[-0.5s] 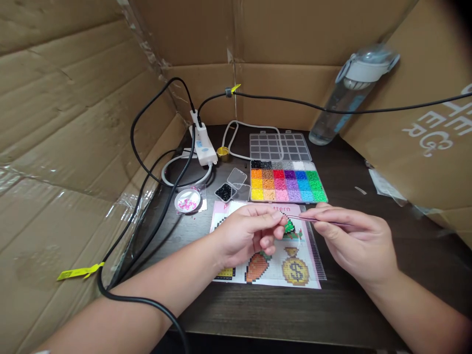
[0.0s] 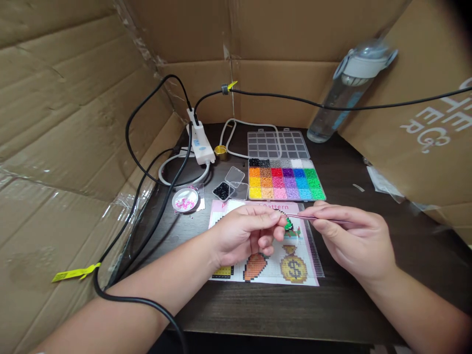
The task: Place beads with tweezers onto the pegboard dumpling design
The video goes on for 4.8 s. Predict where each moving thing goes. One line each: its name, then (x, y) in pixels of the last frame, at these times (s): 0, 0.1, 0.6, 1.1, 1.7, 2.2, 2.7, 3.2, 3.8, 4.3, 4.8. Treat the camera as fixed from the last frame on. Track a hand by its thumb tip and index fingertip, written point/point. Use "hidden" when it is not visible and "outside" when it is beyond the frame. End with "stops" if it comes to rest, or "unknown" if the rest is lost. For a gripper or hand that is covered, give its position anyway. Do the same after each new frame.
pink metal tweezers: (322, 218) (322, 218) (322, 219) (314, 210) (307, 213) (306, 212) (306, 212) (305, 212) (305, 212) (307, 211) (312, 205)
left hand: (284, 216)/(284, 226) (284, 216)/(284, 226) (285, 216)/(286, 227) (242, 185)/(245, 199) (235, 183)/(238, 197) (236, 183)/(239, 197) (236, 183)/(239, 197) (237, 184)/(239, 197) (263, 200)/(266, 218) (252, 193)/(254, 212) (200, 165)/(211, 179)
right hand: (312, 222)/(312, 219) (312, 222)/(312, 219) (311, 222)/(309, 221) (304, 212)/(300, 212) (295, 215)/(291, 214) (294, 214)/(291, 214) (295, 214)/(291, 214) (293, 214)/(289, 214) (293, 214)/(289, 212) (294, 213)/(290, 213) (298, 208)/(293, 201)

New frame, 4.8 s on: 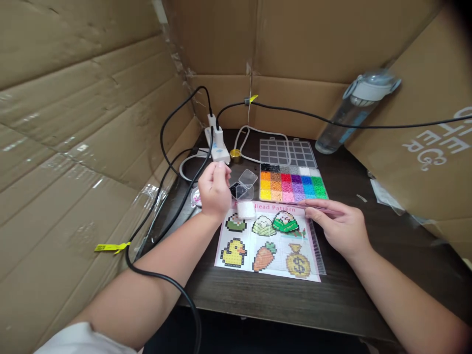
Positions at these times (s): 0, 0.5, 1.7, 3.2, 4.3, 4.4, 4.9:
pink metal tweezers: (319, 206) (298, 209) (278, 217) (303, 207) (316, 210) stops
left hand: (224, 163)/(231, 176) (239, 169)/(247, 185) (244, 172)/(249, 186) stops
right hand: (305, 208)/(301, 203) (283, 212)/(278, 206) (268, 218)/(265, 218) (287, 206)/(287, 203) (301, 210)/(300, 208) stops

